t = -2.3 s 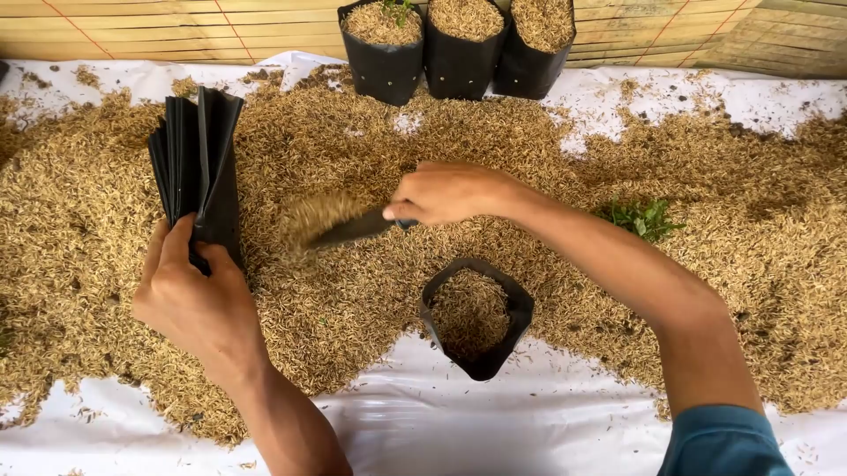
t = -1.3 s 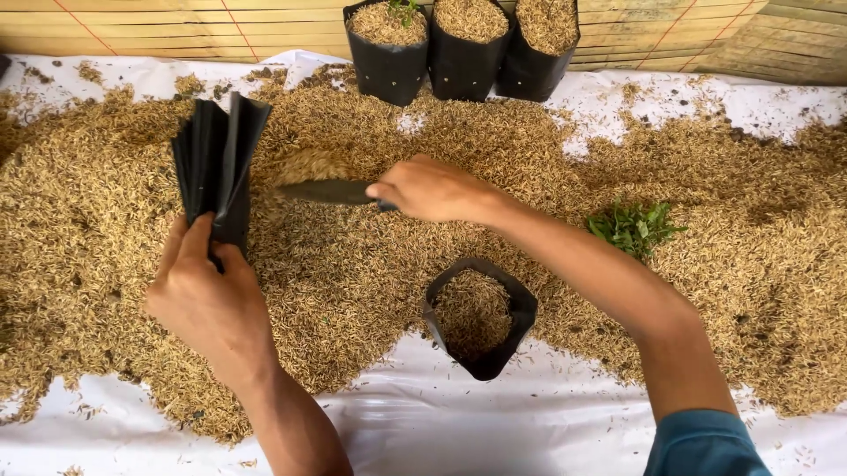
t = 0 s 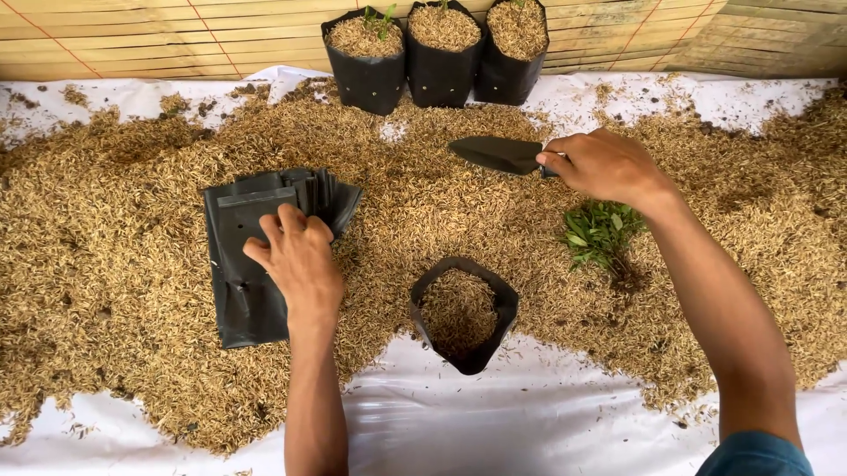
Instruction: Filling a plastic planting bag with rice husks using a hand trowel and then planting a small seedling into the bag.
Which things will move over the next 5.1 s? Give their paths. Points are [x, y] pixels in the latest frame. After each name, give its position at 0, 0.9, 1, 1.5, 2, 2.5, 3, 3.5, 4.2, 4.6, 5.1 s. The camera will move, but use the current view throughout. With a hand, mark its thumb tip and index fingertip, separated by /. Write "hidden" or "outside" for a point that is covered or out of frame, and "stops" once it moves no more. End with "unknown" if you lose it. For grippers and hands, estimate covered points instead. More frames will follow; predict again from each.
dark hand trowel: [506, 155] [517, 133] [516, 131] [557, 141] [546, 133] [583, 132] [511, 269] [511, 260] [577, 295] [567, 301] [549, 313]
stack of flat black plastic bags: [271, 257] [287, 267] stops
left hand: [318, 252]/[321, 244] [496, 364]/[417, 289] [492, 358]/[411, 291] [477, 345]/[419, 291] [475, 362]/[441, 282] [467, 360]/[416, 285] [457, 351]/[411, 277] [454, 367]/[426, 282] [435, 272]/[441, 265] stops
right hand: [557, 157]/[553, 155] [539, 137]/[534, 134] [547, 131]/[538, 118] [583, 135]/[573, 136] [565, 129]/[566, 127] [617, 129]/[615, 133] [554, 244]/[539, 235] [571, 266]/[573, 245] [542, 291]/[542, 318] [534, 291]/[533, 314] [526, 300]/[512, 306]

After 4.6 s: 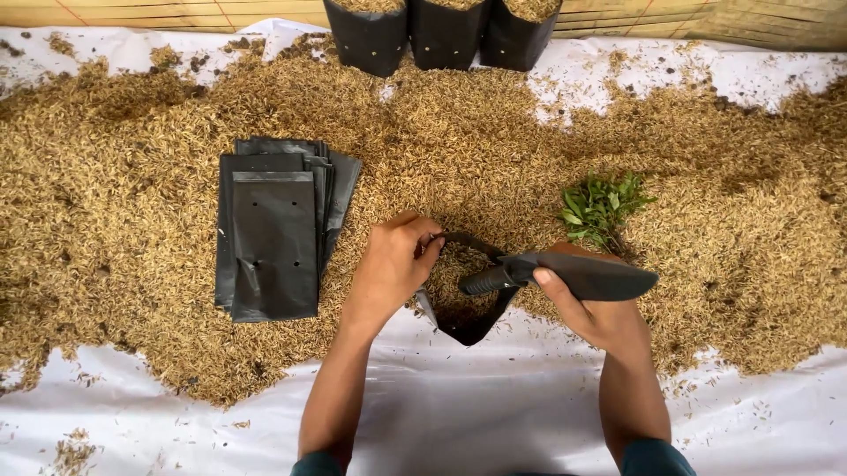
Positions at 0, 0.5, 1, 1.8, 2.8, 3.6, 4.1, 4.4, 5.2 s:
dark hand trowel: [572, 275] [551, 286] [554, 283] [511, 292] [523, 292] [508, 303] [516, 319] [524, 328] [530, 295]
left hand: [436, 246]/[443, 235] [434, 247]/[442, 234] [435, 246]/[443, 237] [432, 244]/[442, 235] [440, 242]/[449, 235] [436, 240]/[445, 232] [435, 239]/[444, 233] [443, 243]/[450, 232] [458, 259]/[469, 243]
right hand: [537, 264]/[535, 287] [529, 272]/[513, 278] [534, 271]/[520, 277] [491, 285]/[484, 280] [509, 290]/[511, 293] [491, 293]/[483, 286] [496, 306]/[486, 292] [510, 324]/[502, 315] [518, 286]/[516, 285]

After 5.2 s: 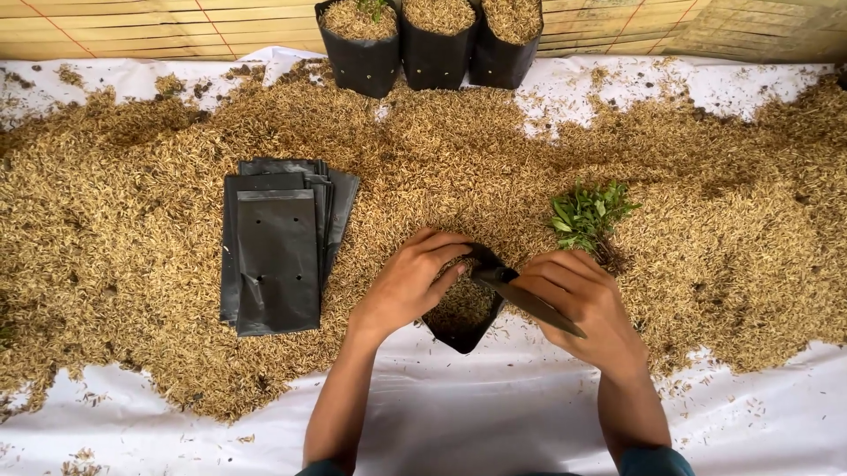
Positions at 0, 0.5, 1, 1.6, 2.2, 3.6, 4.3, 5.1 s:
dark hand trowel: [529, 301] [530, 299] [515, 303] [507, 336] [521, 338] [485, 103] [469, 112] [489, 117]
left hand: [460, 268]/[470, 252] [451, 262]/[467, 250] [440, 252]/[463, 240] [442, 248]/[453, 230] [395, 232]/[418, 209] [449, 333]/[414, 262] [450, 330]/[416, 263] [449, 326]/[422, 264]
right hand: [518, 292]/[515, 292] [517, 294]/[512, 290] [501, 296]/[494, 287] [486, 320]/[479, 308] [502, 332]/[495, 330] [541, 124]/[510, 90] [517, 105]/[510, 98] [502, 126]/[498, 136]

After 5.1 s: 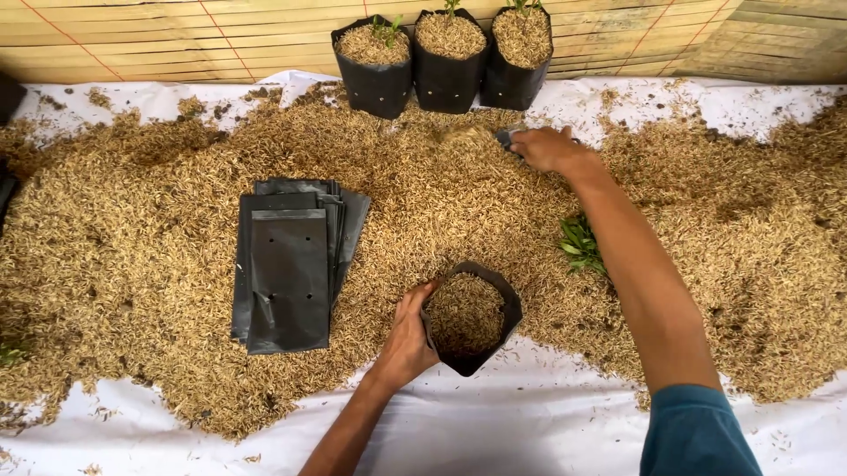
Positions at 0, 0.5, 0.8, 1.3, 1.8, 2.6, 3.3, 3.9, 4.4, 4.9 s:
dark hand trowel: [500, 138] [544, 86] [534, 114] [469, 133] [456, 87] [472, 132] [488, 115] [482, 128] [503, 141] [584, 149]
right hand: [513, 146]/[510, 155] [587, 74]/[593, 65] [572, 124]/[566, 108] [494, 138]/[482, 135] [496, 77]/[492, 69] [493, 125]/[491, 120] [517, 118]/[519, 114] [518, 134]/[508, 128] [552, 142]/[541, 143] [625, 138]/[621, 134]

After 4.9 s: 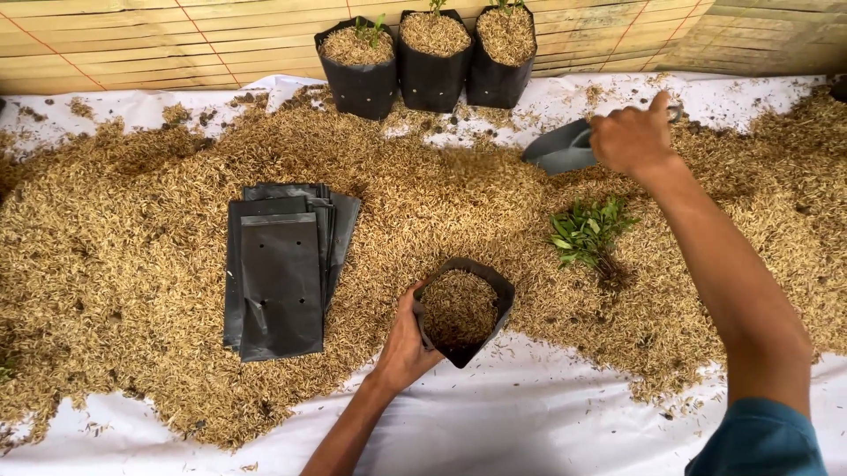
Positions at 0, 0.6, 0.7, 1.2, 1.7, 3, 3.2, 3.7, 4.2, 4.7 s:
dark hand trowel: [566, 148] [544, 141] [549, 143] [483, 265] [560, 202] [515, 302] [518, 319] [508, 334] [524, 326] [522, 337]
left hand: [458, 343]/[423, 281] [454, 347]/[421, 279] [455, 348]/[422, 281] [463, 347]/[420, 278] [447, 296]/[440, 246] [443, 272]/[453, 263] [437, 278]/[450, 261] [445, 271]/[458, 260] [460, 281]/[480, 271] [428, 279]/[443, 246]
right hand: [605, 136]/[602, 133] [578, 135]/[580, 137] [583, 134]/[583, 135] [512, 238]/[522, 234] [539, 242]/[529, 232] [507, 292]/[501, 291] [499, 312]/[490, 310] [505, 332]/[497, 336] [519, 318]/[510, 317] [510, 329]/[497, 324]

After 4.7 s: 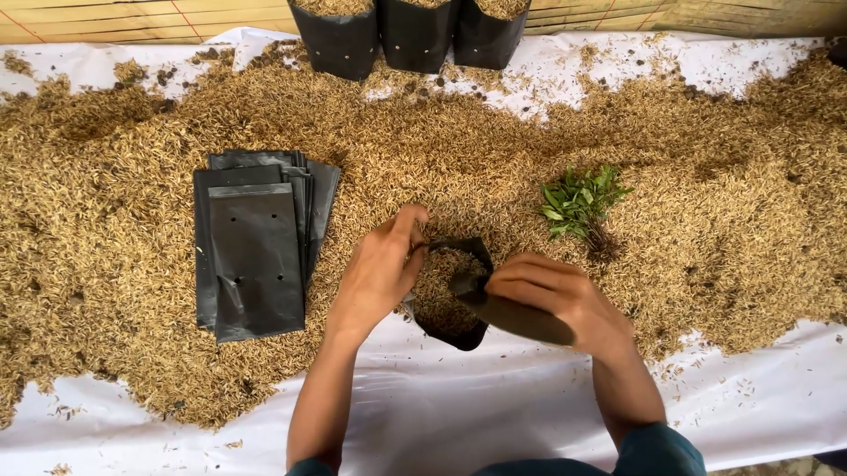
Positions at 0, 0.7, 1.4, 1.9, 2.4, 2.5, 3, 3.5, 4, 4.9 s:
dark hand trowel: [513, 313] [487, 318] [580, 207] [596, 139] [486, 151] [480, 153] [537, 157] [497, 223] [598, 244] [524, 280]
left hand: [412, 253]/[428, 217] [414, 248]/[426, 219] [413, 246]/[425, 221] [413, 246]/[425, 222] [411, 247]/[423, 223] [411, 247]/[422, 224] [406, 249]/[419, 234] [408, 248]/[421, 232] [412, 250]/[423, 229] [422, 251]/[432, 229]
right hand: [501, 305]/[488, 300] [476, 303]/[459, 294] [544, 244]/[534, 236] [635, 139]/[644, 129] [519, 152]/[511, 143] [506, 151]/[503, 143] [576, 152]/[570, 144] [542, 218]/[548, 200] [542, 255]/[532, 244] [506, 274]/[507, 283]

